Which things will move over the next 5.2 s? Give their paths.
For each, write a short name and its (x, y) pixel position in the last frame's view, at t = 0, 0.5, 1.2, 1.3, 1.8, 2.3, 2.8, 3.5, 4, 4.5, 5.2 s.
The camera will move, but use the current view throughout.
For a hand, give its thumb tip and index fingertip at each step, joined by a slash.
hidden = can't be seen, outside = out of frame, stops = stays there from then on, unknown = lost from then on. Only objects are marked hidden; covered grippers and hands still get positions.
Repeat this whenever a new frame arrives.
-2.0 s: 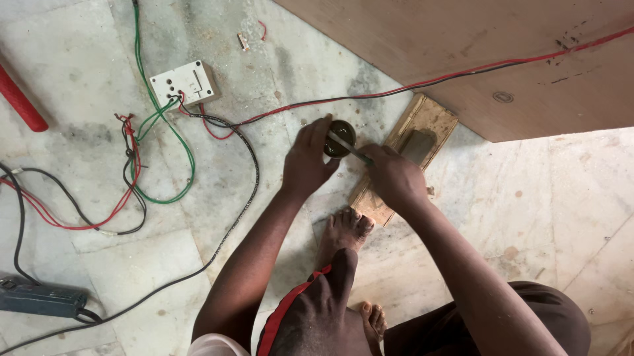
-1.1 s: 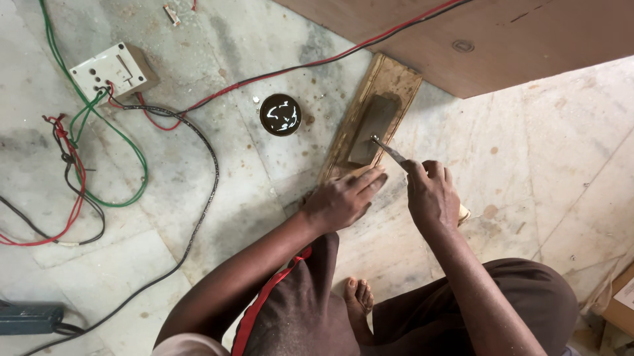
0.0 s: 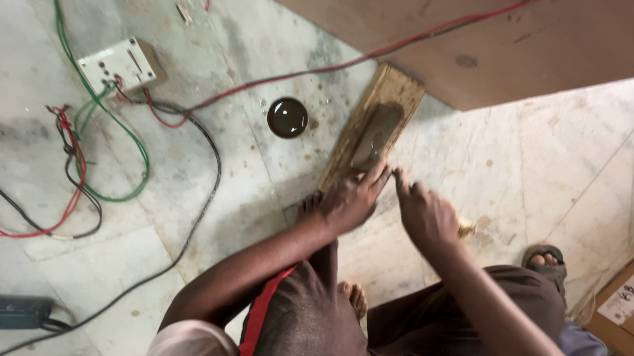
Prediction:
wooden-handled steel chisel: (420, 193) (426, 169) (428, 164) (429, 166) (423, 195) (432, 162) (422, 192) (422, 189) (433, 158) (437, 155) (431, 152)
left hand: (371, 189)/(390, 161) (366, 182)/(382, 151) (369, 186)/(384, 145) (376, 187)/(391, 143) (375, 208)/(400, 169) (378, 182)/(392, 135) (370, 193)/(396, 154) (369, 200)/(400, 155) (373, 178)/(397, 134) (373, 177)/(400, 133) (370, 176)/(393, 130)
right hand: (412, 195)/(397, 167) (418, 172)/(408, 147) (416, 170)/(409, 141) (416, 169)/(409, 144) (408, 197)/(399, 172) (419, 168)/(412, 139) (413, 178)/(404, 153) (410, 188)/(401, 161) (419, 166)/(411, 139) (421, 166)/(411, 139) (422, 149)/(416, 123)

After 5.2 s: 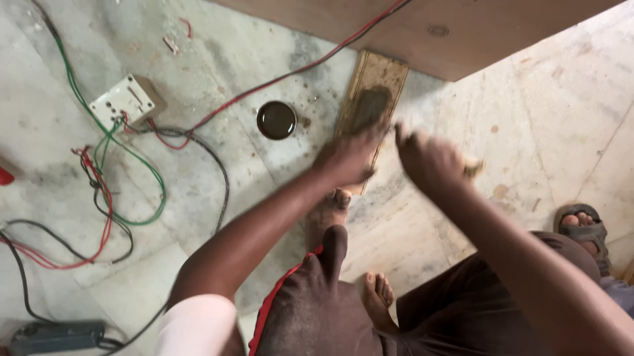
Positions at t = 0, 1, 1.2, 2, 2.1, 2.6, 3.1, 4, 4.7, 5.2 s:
wooden-handled steel chisel: (424, 141) (433, 133) (420, 171) (405, 179) (387, 150) (330, 133) (349, 143) (428, 163) (434, 144) (422, 182)
left hand: (367, 174)/(382, 126) (374, 166)/(386, 119) (359, 174)/(386, 147) (350, 208)/(354, 176) (319, 167)/(308, 144) (286, 148)/(267, 109) (285, 151)/(261, 108) (391, 194)/(387, 143) (381, 176)/(387, 128) (382, 203)/(394, 153)
right hand: (415, 141)/(405, 116) (417, 141)/(407, 117) (408, 174)/(395, 153) (395, 177)/(375, 160) (376, 155)/(352, 137) (314, 139)/(310, 131) (339, 150)/(331, 134) (418, 166)/(401, 147) (420, 155)/(407, 129) (411, 187)/(400, 163)

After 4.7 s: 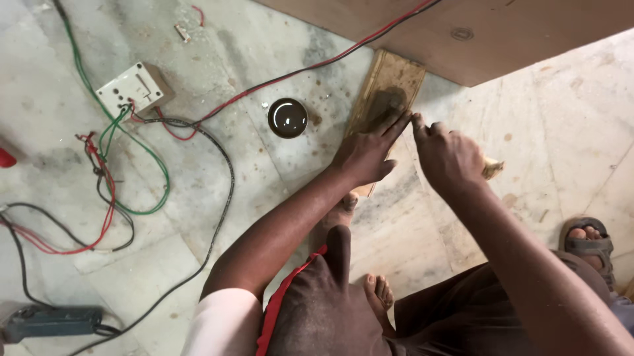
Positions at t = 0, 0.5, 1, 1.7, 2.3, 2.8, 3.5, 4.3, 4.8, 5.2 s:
wooden-handled steel chisel: (445, 137) (430, 176) (436, 142) (439, 152) (435, 179) (436, 190) (430, 146) (439, 110) (383, 118) (337, 100)
left hand: (388, 168)/(398, 118) (388, 195)/(406, 145) (380, 176)/(395, 131) (390, 187)/(408, 133) (388, 190)/(408, 146) (371, 214)/(392, 178) (364, 162)/(363, 152) (275, 149)/(272, 144) (311, 161)/(310, 156) (320, 170)/(317, 163)
right hand: (429, 149)/(418, 121) (417, 181)/(408, 156) (424, 156)/(412, 128) (426, 164)/(414, 142) (427, 172)/(413, 148) (426, 188)/(407, 171) (428, 138)/(421, 136) (428, 106)/(427, 101) (363, 124)/(356, 103) (326, 103)/(321, 98)

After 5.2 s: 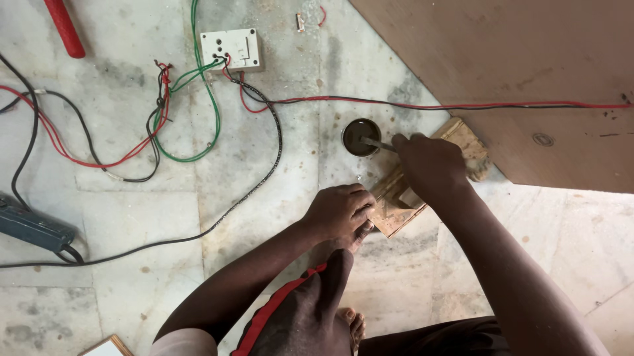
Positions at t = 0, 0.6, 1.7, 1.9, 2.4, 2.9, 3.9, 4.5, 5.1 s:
wooden-handled steel chisel: (421, 158) (451, 187) (478, 245) (479, 244) (482, 233) (467, 260) (478, 254) (480, 243) (469, 262)
left hand: (371, 211)/(370, 203) (393, 223)/(396, 211) (420, 236)/(451, 207) (422, 241)/(449, 205) (416, 232)/(448, 199) (410, 235)/(452, 214) (432, 256)/(474, 213) (419, 244)/(449, 203) (414, 251)/(458, 214)
right hand: (411, 156)/(406, 149) (435, 185)/(440, 171) (469, 240)/(457, 213) (469, 243)/(457, 210) (471, 233)/(465, 201) (448, 252)/(449, 222) (459, 253)/(463, 222) (464, 240)/(471, 210) (454, 253)/(459, 222)

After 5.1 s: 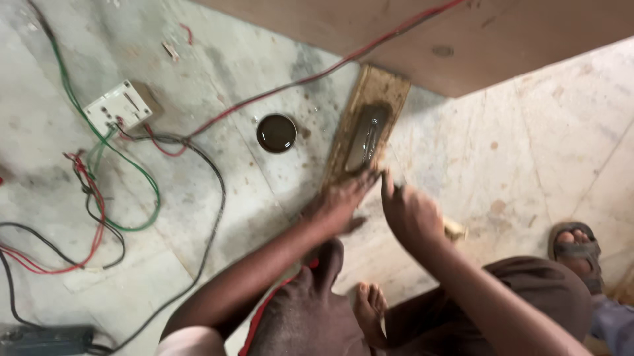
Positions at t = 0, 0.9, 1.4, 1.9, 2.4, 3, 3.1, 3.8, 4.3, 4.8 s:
wooden-handled steel chisel: (413, 197) (421, 165) (410, 205) (420, 159) (415, 192) (428, 156) (416, 189) (417, 160) (356, 157) (328, 147)
left hand: (366, 211)/(381, 160) (369, 192)/(379, 145) (367, 199)/(391, 160) (359, 187)/(373, 143) (367, 195)/(385, 152) (366, 185)/(380, 143) (367, 187)/(390, 148) (373, 191)/(382, 139) (283, 175)/(243, 139) (288, 153)/(262, 116)
right hand: (398, 195)/(388, 166) (409, 169)/(401, 139) (399, 194)/(389, 168) (404, 171)/(395, 142) (404, 184)/(392, 158) (408, 165)/(403, 138) (402, 189)/(393, 162) (403, 169)/(395, 139) (341, 163)/(326, 144) (308, 157)/(305, 145)

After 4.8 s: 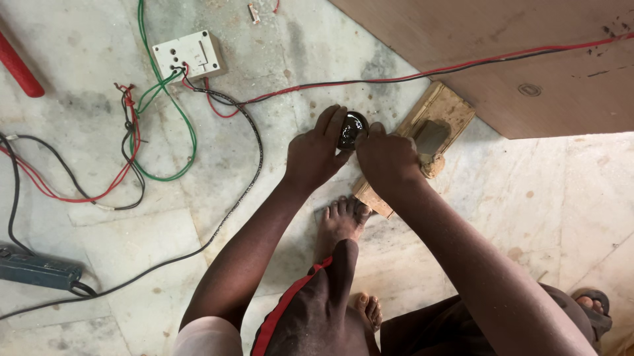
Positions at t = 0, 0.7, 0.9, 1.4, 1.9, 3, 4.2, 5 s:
wooden-handled steel chisel: (395, 151) (476, 204) (482, 211) (473, 207) (477, 220) (483, 206) (487, 210) (482, 227)
left hand: (356, 146)/(344, 101) (352, 156)/(337, 106) (386, 187)/(384, 155) (414, 225)/(423, 202) (415, 217)/(441, 182) (414, 211)/(444, 170) (430, 224)/(460, 172) (428, 238)/(462, 188)
right hand: (372, 156)/(371, 142) (459, 204)/(454, 179) (470, 210)/(463, 188) (466, 207)/(464, 186) (473, 221)/(452, 187) (470, 211)/(462, 175) (469, 214)/(470, 180) (462, 227)/(463, 194)

